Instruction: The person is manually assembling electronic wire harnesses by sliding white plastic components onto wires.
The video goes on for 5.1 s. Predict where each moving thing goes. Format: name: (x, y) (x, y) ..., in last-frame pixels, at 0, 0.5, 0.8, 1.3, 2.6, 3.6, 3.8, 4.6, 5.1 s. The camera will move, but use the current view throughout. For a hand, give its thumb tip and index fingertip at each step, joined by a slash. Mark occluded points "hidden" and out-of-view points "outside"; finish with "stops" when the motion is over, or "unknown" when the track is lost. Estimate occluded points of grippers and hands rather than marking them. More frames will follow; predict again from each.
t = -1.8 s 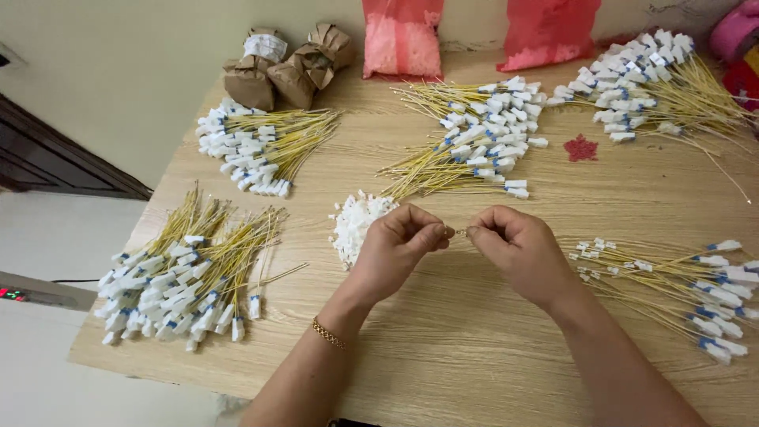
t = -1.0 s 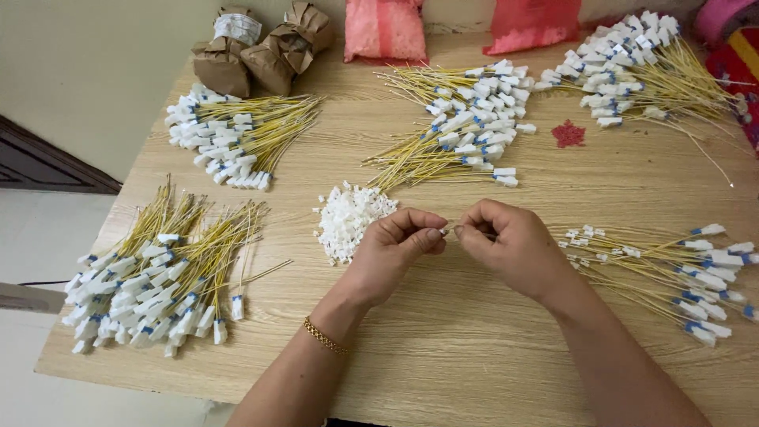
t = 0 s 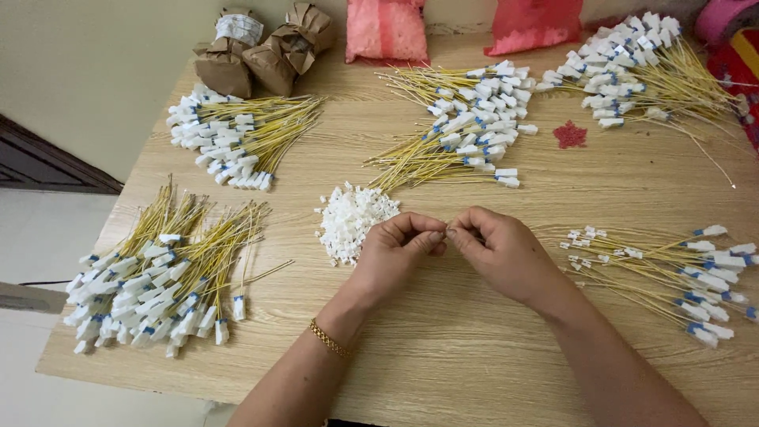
yellow wire with white and blue plug: (470, 234) (458, 264) stops
yellow wire with white and blue plug: hidden hidden hidden (449, 162) (436, 226) (440, 223) (439, 223) (436, 224) (479, 217)
small white plastic connector: (446, 232) (441, 245) (439, 251) (434, 263) stops
left hand: (443, 236)/(444, 228) (443, 252)/(447, 240) (436, 247)/(443, 238) (408, 220)/(394, 191) (427, 234)/(424, 229) (424, 227)/(432, 223) (423, 225)/(431, 219) (425, 228)/(427, 227) (351, 188)/(352, 172)
right hand: (459, 238)/(457, 245) (481, 165)/(481, 161) (450, 145)/(453, 133) (492, 138)/(497, 137) (446, 230)/(441, 228) (448, 231)/(444, 229) (446, 231)/(444, 230) (449, 233)/(444, 231) (465, 225)/(463, 226)

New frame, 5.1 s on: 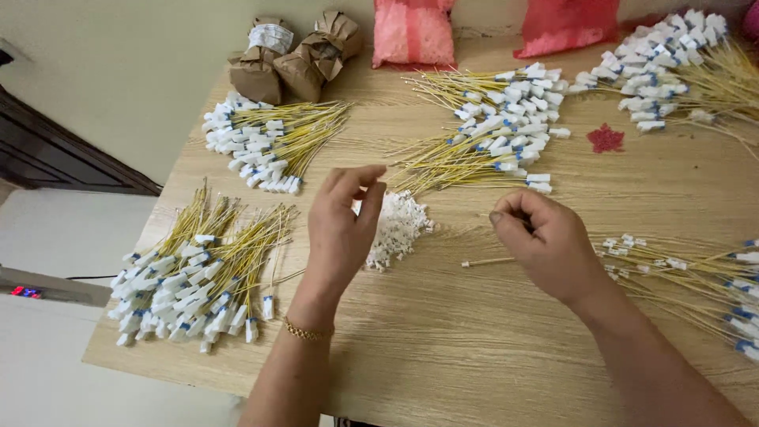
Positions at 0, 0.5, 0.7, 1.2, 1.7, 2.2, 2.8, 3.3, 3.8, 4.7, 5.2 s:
yellow wire with white and blue plug: (512, 217) (511, 220) (507, 222) (496, 223) (490, 222) (496, 221) (504, 224) (501, 227) (486, 254) stops
small white plastic connector: hidden hidden hidden (453, 213) (461, 219) (467, 222) (467, 224) (468, 225) hidden hidden (465, 255)
left hand: (383, 186)/(385, 171) (434, 224)/(431, 220) (430, 223)/(431, 219) (450, 218)/(456, 200) (457, 223)/(457, 211) (461, 228)/(462, 217) (464, 228)/(465, 218) (468, 229)/(469, 219) (469, 256)/(478, 245) (474, 230)/(474, 224) (451, 224)/(453, 229)
right hand: (497, 225)/(495, 226) (492, 225)/(491, 229) (492, 229)/(489, 233) (491, 229)/(486, 236) (490, 230)/(487, 235) (491, 229)/(488, 234) (487, 229)/(488, 235) (480, 232)/(484, 238) (522, 170)/(522, 161) (492, 228)/(487, 219) (508, 224)/(500, 201)

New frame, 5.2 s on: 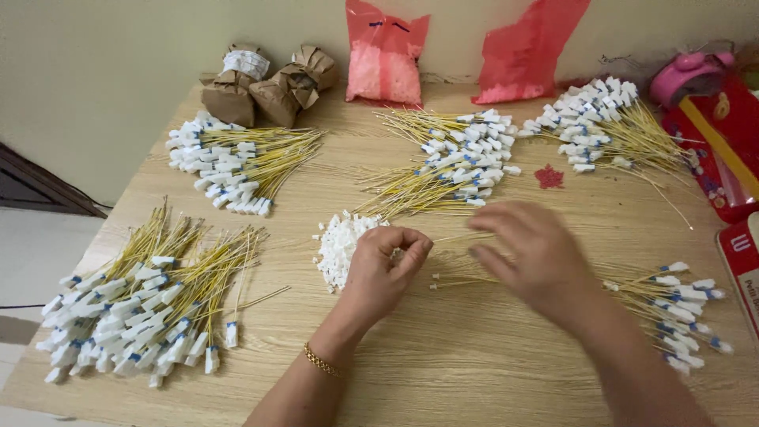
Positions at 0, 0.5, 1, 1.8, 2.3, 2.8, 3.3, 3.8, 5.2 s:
yellow wire with white and blue plug: (457, 237) (439, 244) (449, 238) (476, 235) (491, 235) (474, 239) (481, 238) (478, 242) (484, 244)
left hand: (428, 246)/(428, 251) (435, 255)/(434, 254) (429, 243)/(434, 242) (429, 244)/(431, 244) (406, 248)/(405, 238) (401, 237)/(399, 239) (402, 241)/(399, 242) (415, 236)/(417, 231) (425, 244)/(432, 237)
right hand: (480, 247)/(472, 226) (446, 251)/(444, 251) (453, 247)/(449, 247) (449, 249)/(448, 248) (455, 250)/(450, 253) (450, 253)/(448, 254) (451, 252)/(449, 251) (452, 255)/(449, 256) (450, 255)/(455, 261)

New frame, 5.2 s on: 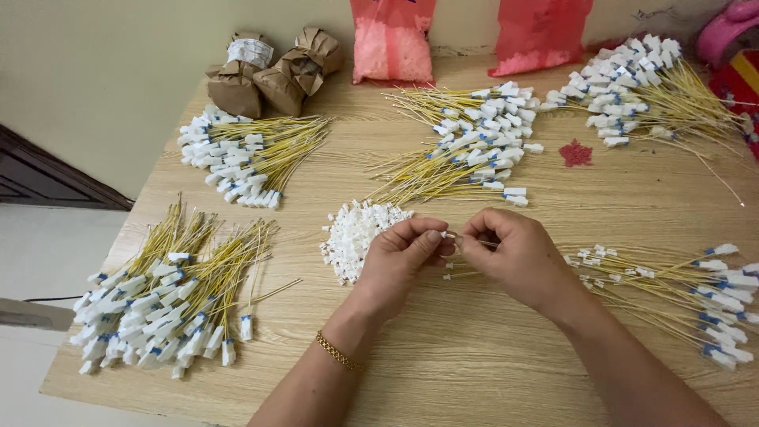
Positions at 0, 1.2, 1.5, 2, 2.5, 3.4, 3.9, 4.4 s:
yellow wire with white and blue plug: (474, 240) (462, 264) stops
yellow wire with white and blue plug: hidden hidden hidden (438, 225) (475, 217) (445, 220) (442, 221) (450, 222)
small white plastic connector: (444, 235) hidden hidden hidden (437, 257) stops
left hand: (435, 233)/(442, 225) (448, 247)/(452, 238) (447, 244)/(454, 236) (452, 235)/(432, 198) (433, 229)/(434, 233) (431, 228)/(432, 220) (421, 217)/(428, 221) (426, 221)/(431, 229)
right hand: (460, 244)/(466, 249) (507, 126)/(507, 125) (487, 132)/(484, 131) (461, 218)/(460, 207) (531, 206)/(534, 188) (451, 228)/(447, 231) (443, 228)/(438, 230) (449, 226)/(446, 232)

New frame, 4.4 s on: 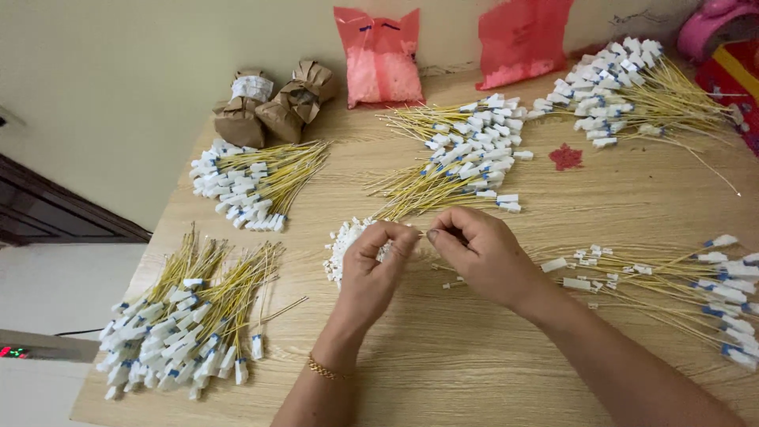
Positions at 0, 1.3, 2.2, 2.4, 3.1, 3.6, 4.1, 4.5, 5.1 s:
yellow wire with white and blue plug: (435, 235) (450, 234) (452, 235) (453, 234) (457, 234) (461, 240) (499, 276) stops
small white plastic connector: hidden (412, 234) (419, 238) (419, 236) (422, 239) (431, 241) hidden hidden hidden
left hand: (412, 235)/(419, 243) (412, 242)/(413, 225) (411, 238)/(420, 227) (409, 238)/(418, 227) (413, 240)/(421, 230) (425, 242)/(431, 231) (434, 257)/(441, 249) (430, 257)/(438, 250) (423, 247)/(425, 228)
right hand: (434, 239)/(433, 245) (444, 240)/(446, 248) (438, 244)/(443, 249) (438, 245)/(445, 251) (439, 244)/(446, 250) (442, 243)/(448, 253) (502, 150)/(500, 151) (488, 171)/(487, 165) (498, 173)/(500, 174)

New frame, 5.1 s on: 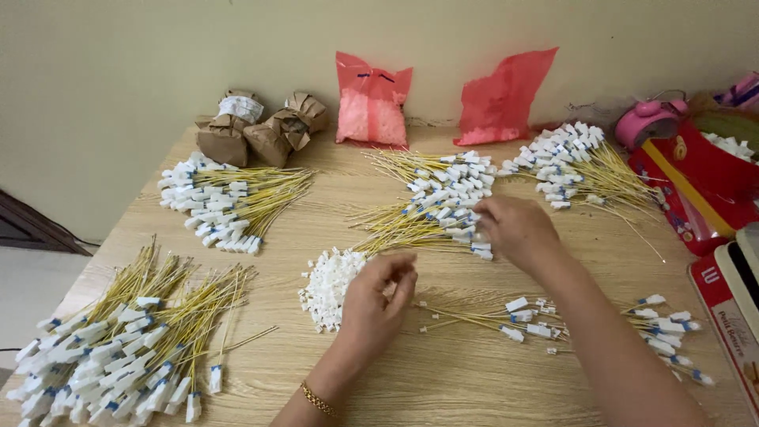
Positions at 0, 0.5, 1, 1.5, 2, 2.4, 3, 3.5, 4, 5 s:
yellow wire with white and blue plug: (445, 228) (427, 280) (441, 260) (427, 262) (418, 266) (412, 276) (431, 264) (432, 271) (431, 275) (425, 268)
left hand: (412, 277)/(416, 260) (433, 283)/(435, 277) (410, 271)/(411, 273) (405, 263)/(421, 268) (404, 267)/(407, 266) (363, 251)/(367, 245) (385, 271)/(384, 271) (392, 273)/(389, 273) (402, 278)/(406, 267) (408, 272)/(410, 270)
right hand: (478, 216)/(478, 217) (450, 280)/(447, 278) (476, 251)/(471, 235) (434, 265)/(427, 262) (426, 270)/(422, 271) (423, 291)/(422, 298) (440, 275)/(437, 279) (432, 280)/(432, 285) (431, 282)/(432, 291) (431, 276)/(427, 283)

